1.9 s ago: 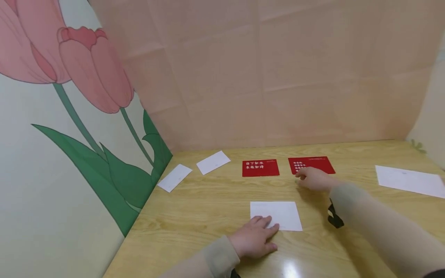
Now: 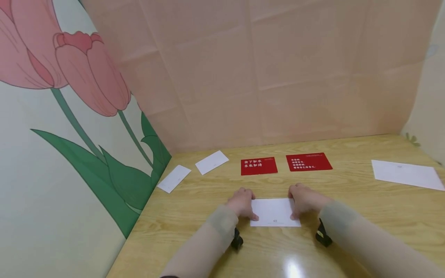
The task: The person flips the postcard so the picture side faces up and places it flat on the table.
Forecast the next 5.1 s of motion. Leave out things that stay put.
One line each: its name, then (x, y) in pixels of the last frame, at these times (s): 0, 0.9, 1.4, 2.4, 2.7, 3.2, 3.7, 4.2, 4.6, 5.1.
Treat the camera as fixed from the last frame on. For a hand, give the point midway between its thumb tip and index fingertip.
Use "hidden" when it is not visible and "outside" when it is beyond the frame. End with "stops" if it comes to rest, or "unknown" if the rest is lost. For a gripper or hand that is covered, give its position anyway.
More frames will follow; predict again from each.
white postcard with black calligraphy: (275, 212) (275, 211) (274, 210) (273, 199) (273, 197) (273, 193) stops
left hand: (265, 210) (265, 209) (265, 208) (260, 194) (260, 193) (261, 196) (262, 194) (259, 192) (261, 190) (264, 194)
right hand: (298, 209) (297, 208) (297, 204) (297, 191) (298, 190) (298, 191) (300, 191) (302, 193) (302, 194) (305, 195)

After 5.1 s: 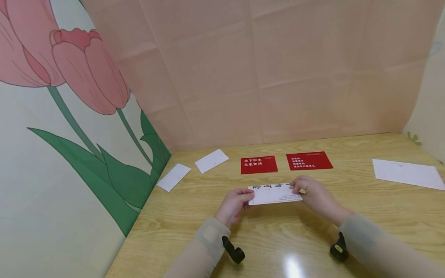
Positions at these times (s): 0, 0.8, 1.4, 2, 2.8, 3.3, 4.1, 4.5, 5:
white postcard with black calligraphy: (275, 194) (275, 195) (275, 200) (276, 204) (276, 206) (276, 207) (275, 207) (278, 206) (285, 206)
left hand: (263, 193) (264, 196) (262, 199) (262, 199) (263, 201) (263, 203) (266, 203) (270, 210) (281, 226)
right hand: (305, 195) (299, 187) (300, 194) (300, 198) (299, 202) (301, 204) (294, 216) (297, 218) (298, 211)

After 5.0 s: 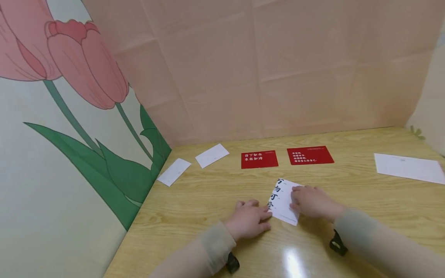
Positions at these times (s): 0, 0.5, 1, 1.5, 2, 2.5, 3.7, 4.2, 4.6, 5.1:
white postcard with black calligraphy: (286, 202) (289, 200) (289, 200) (296, 204) (298, 204) (298, 204) (321, 188) (323, 184) stops
blue-bordered postcard with white back: (175, 172) (175, 172) (175, 172) (175, 172) (175, 172) (176, 172) (222, 193) (242, 198) (246, 199) (251, 200)
left hand: (282, 221) (293, 230) (295, 232) (268, 206) (200, 179) (189, 184) (226, 215) (244, 220) unknown
right hand: (299, 206) (297, 203) (298, 220) (307, 228) (312, 228) (312, 228) (332, 208) (335, 203) unknown

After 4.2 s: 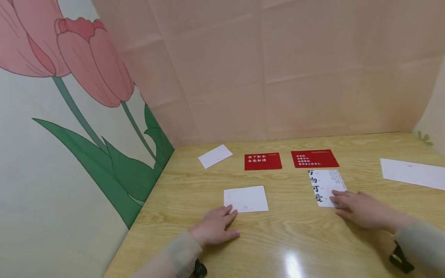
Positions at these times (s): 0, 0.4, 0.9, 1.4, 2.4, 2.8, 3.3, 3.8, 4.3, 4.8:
blue-bordered postcard with white back: (246, 199) (250, 200) (256, 202) (261, 204) (271, 208) (274, 212) stops

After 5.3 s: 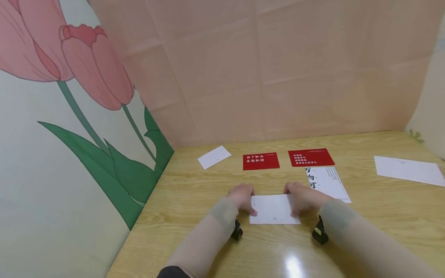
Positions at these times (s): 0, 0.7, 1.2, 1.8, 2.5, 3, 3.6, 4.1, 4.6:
blue-bordered postcard with white back: (274, 209) (274, 205) (275, 196) (274, 190) (274, 188) (273, 181) stops
left hand: (264, 207) (263, 197) (264, 187) (264, 183) (263, 184) (254, 179) (260, 180) stops
right hand: (296, 206) (296, 198) (298, 188) (299, 183) (301, 184) (301, 184) (300, 186) (301, 188) (300, 176)

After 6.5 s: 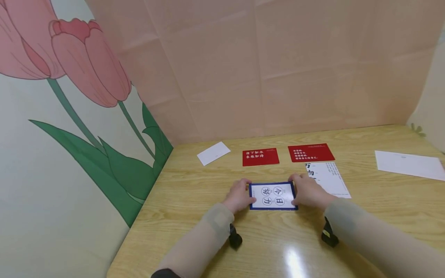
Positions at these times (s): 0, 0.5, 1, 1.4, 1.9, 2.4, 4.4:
blue-bordered postcard with white back: (273, 196) (273, 197) (276, 197) (272, 197) (269, 197) (239, 190) (179, 184)
left hand: (262, 191) (266, 191) (269, 201) (280, 216) (285, 223) (256, 213) (190, 199)
right hand: (296, 193) (289, 196) (283, 209) (284, 208) (283, 206) (314, 189) unknown

